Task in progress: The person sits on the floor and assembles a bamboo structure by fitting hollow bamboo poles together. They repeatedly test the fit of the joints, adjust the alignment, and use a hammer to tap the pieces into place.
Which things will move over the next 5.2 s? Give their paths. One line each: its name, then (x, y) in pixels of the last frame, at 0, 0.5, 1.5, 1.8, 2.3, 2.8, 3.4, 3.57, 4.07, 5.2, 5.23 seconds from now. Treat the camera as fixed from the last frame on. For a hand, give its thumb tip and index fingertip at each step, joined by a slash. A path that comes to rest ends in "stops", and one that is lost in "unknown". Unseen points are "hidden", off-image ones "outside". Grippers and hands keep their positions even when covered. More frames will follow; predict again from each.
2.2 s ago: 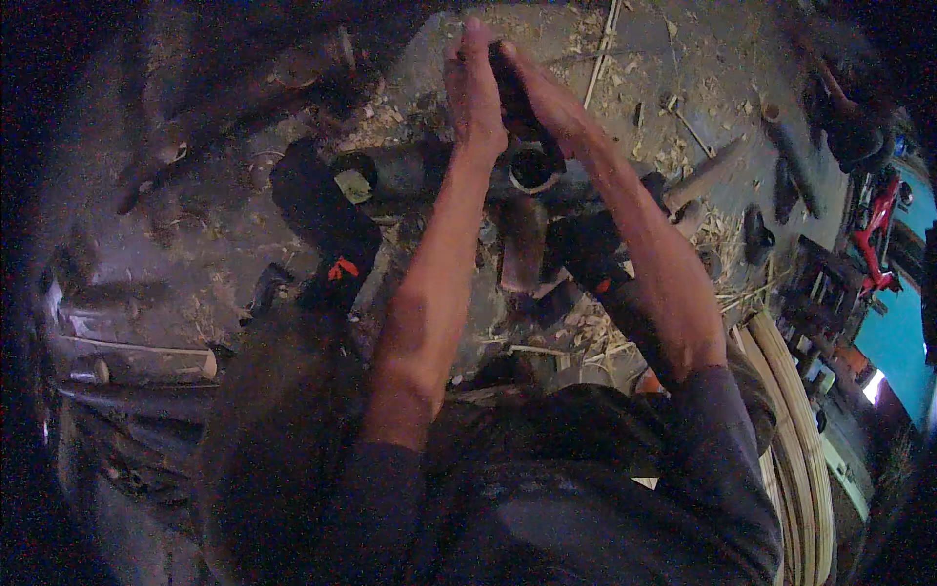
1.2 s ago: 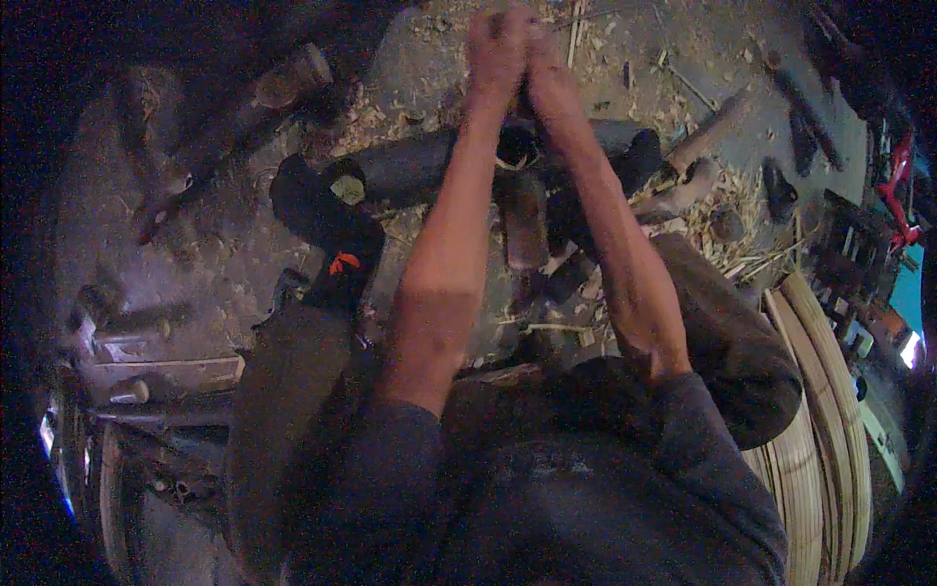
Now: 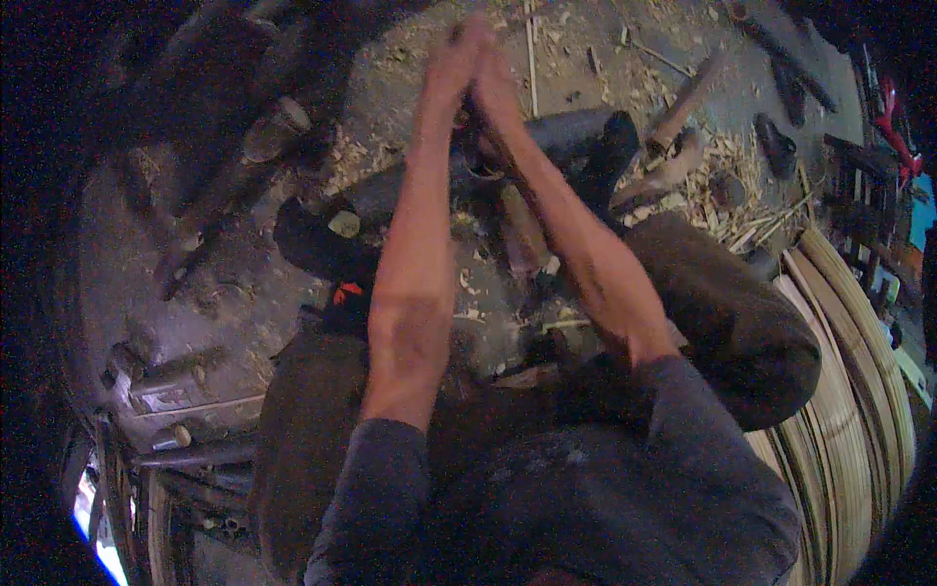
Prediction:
dark-handled carving knife: (468, 103) (449, 102) (494, 94) (472, 94) (552, 112) (450, 103) (478, 91) (525, 108) (448, 112) (530, 199) (531, 199)
left hand: (481, 23)/(475, 33) (443, 40)/(452, 37) (457, 33)/(441, 47) (415, 40)/(402, 47) (613, 57)/(602, 36) (431, 36)/(416, 53) (462, 30)/(476, 37) (578, 61)/(580, 55) (429, 48)/(414, 50) (561, 207)/(523, 173) (559, 205)/(522, 174)
right hand: (488, 43)/(468, 54) (446, 67)/(445, 67) (476, 58)/(455, 74) (447, 53)/(436, 49) (582, 74)/(565, 65) (444, 57)/(438, 64) (470, 56)/(493, 40) (555, 71)/(574, 63) (444, 59)/(425, 87) (502, 221)/(544, 173) (497, 223)/(539, 175)

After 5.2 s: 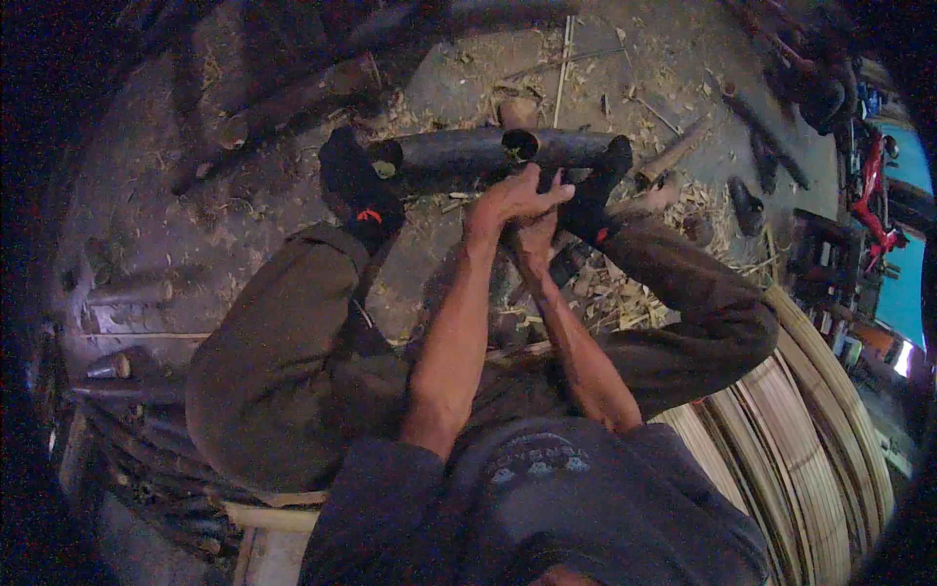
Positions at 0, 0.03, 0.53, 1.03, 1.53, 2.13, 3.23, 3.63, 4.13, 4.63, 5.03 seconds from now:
dark-handled carving knife: (542, 188) (543, 188) (544, 188) (561, 177) (546, 186) (573, 169) (507, 186) (499, 190) (482, 161) (555, 141) (507, 174)
left hand: (567, 191)/(537, 172) (566, 191)/(536, 173) (557, 167)/(545, 182) (592, 163)/(568, 173) (571, 172)/(542, 188) (572, 133)/(563, 164) (519, 151)/(499, 173) (505, 157)/(483, 178) (520, 156)/(487, 157) (550, 119)/(545, 155) (501, 150)/(466, 159)
right hand: (517, 198)/(555, 172) (514, 197)/(551, 172) (534, 197)/(546, 169) (558, 188)/(567, 164) (530, 187)/(535, 178) (566, 177)/(562, 159) (485, 190)/(493, 158) (484, 194)/(500, 155) (473, 142)/(503, 141) (552, 166)/(542, 142) (478, 164)/(507, 144)

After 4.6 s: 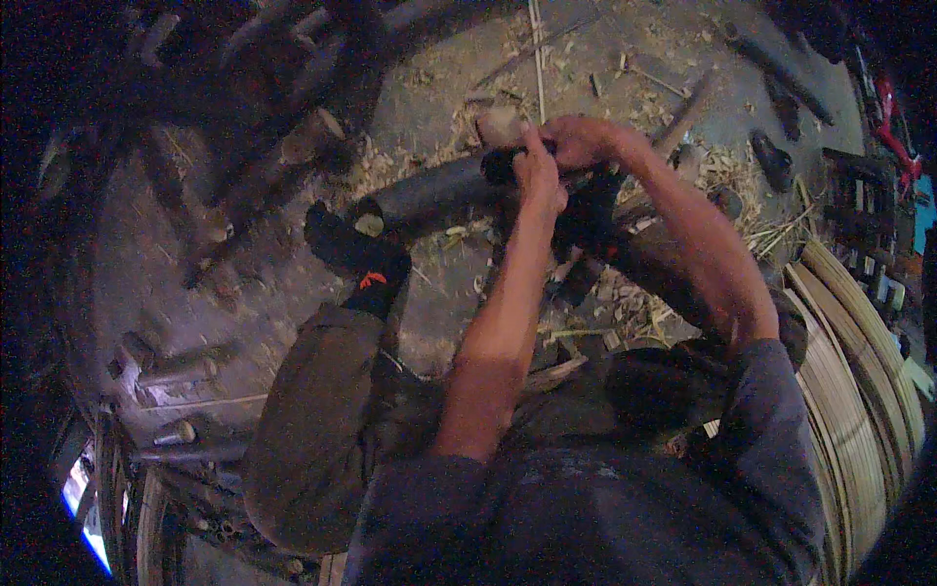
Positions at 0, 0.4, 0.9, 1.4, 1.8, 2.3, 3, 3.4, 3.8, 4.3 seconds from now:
dark-handled carving knife: (548, 148) (501, 199) (532, 206) (653, 8) (532, 83) (502, 112) (581, 155) (488, 123) (461, 157) (476, 129)
left hand: (533, 128)/(542, 162) (486, 178)/(456, 189) (459, 148)/(455, 153) (423, 110)/(434, 116) (446, 67)/(466, 66) (453, 49)/(468, 50) (630, 119)/(628, 116) (479, 40)/(484, 41) (405, 98)/(407, 95) (426, 78)/(444, 72)
right hand: (549, 178)/(534, 149) (466, 198)/(495, 164) (526, 225)/(532, 195) (662, 38)/(689, 21) (534, 26)/(509, 47) (475, 59)/(474, 67) (624, 137)/(597, 114) (485, 57)/(470, 60) (427, 115)/(426, 107) (445, 89)/(449, 83)

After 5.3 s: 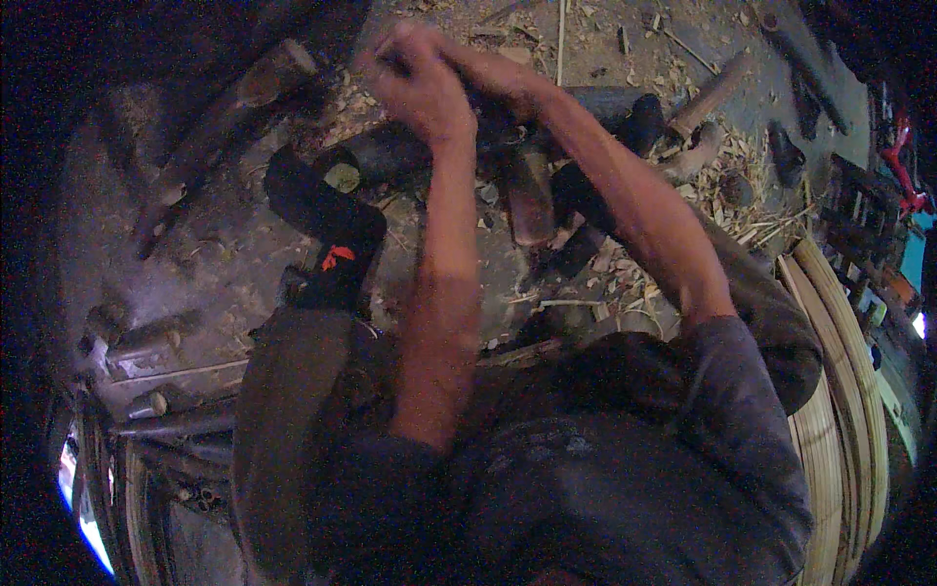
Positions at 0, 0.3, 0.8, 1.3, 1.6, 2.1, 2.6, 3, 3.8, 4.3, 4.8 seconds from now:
dark-handled carving knife: (466, 88) (476, 73) (605, 213) (539, 171) (578, 145) (559, 157) (594, 118) (572, 150) (491, 183) (453, 135) (578, 121)
left hand: (410, 34)/(399, 35) (398, 108)/(405, 105) (621, 160)/(602, 151) (556, 149)/(537, 151) (550, 108)/(565, 123) (589, 132)/(567, 155) (560, 81)/(565, 108) (540, 106)/(533, 130) (500, 133)/(471, 150) (511, 118)/(457, 116) (557, 86)/(576, 118)
right hand: (446, 48)/(435, 79) (445, 61)/(450, 32) (578, 233)/(621, 179) (506, 183)/(548, 136) (564, 165)/(555, 122) (552, 175)/(558, 135) (583, 136)/(566, 103) (551, 173)/(530, 128) (474, 198)/(488, 129) (426, 117)/(468, 108) (562, 139)/(547, 107)

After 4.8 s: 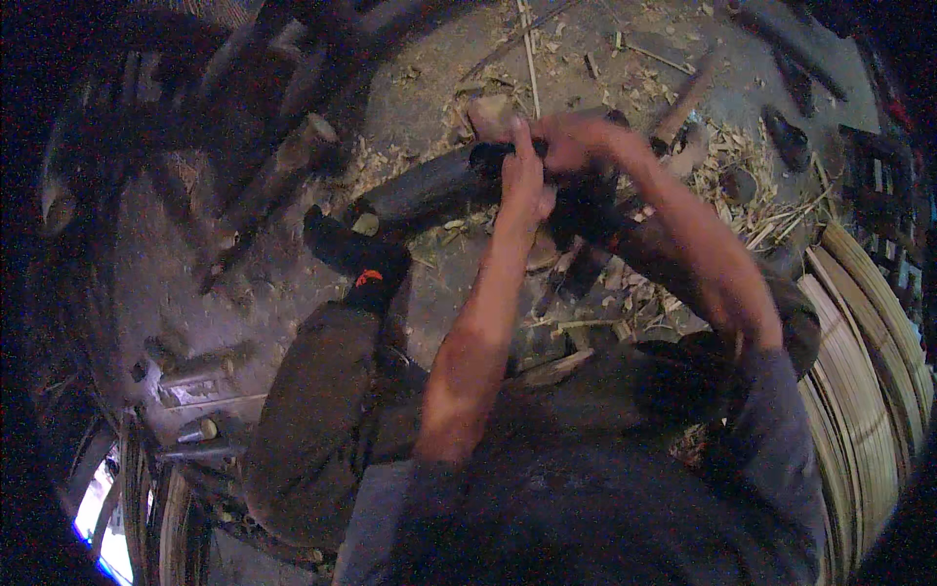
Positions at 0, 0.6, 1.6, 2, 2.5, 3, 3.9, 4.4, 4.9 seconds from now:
dark bamboo pole with two holes: (468, 173) (468, 173) (468, 164) (269, 13) hidden hidden hidden hidden hidden
dark-handled carving knife: (539, 148) (464, 192) (488, 279) (495, 284) stops
left hand: (510, 122)/(543, 146) (454, 180)/(429, 196) (454, 186)/(432, 142) (334, 86)/(242, 91) (181, 121)/(236, 38) unknown
right hand: (532, 167)/(517, 143) (433, 194)/(473, 157) (489, 267)/(487, 241) (488, 160)/(489, 126) (373, 302)/(378, 34) unknown

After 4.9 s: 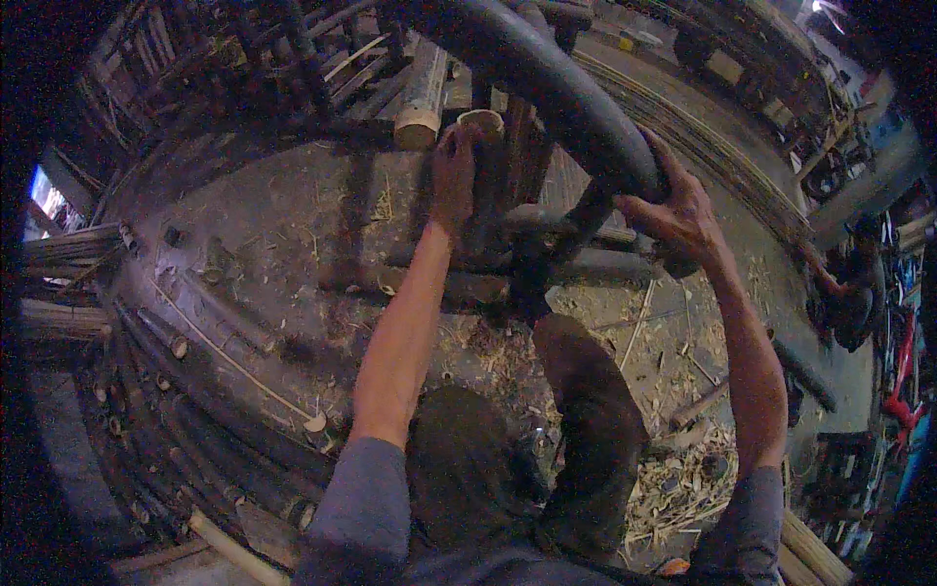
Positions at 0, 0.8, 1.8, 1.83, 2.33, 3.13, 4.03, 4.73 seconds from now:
dark bamboo pole with two holes: (568, 100) (474, 92) (471, 100) (470, 100) (482, 106) (447, 123) (426, 116) (472, 118)
left hand: (476, 134)/(479, 127) (436, 114)/(427, 105) unknown
right hand: (629, 202)/(647, 136) (573, 173)/(570, 91) (595, 174)/(578, 91) (590, 176)/(571, 91) (597, 182)/(577, 101) (613, 155)/(586, 86) (443, 34)/(452, 30) (458, 50)/(471, 29)

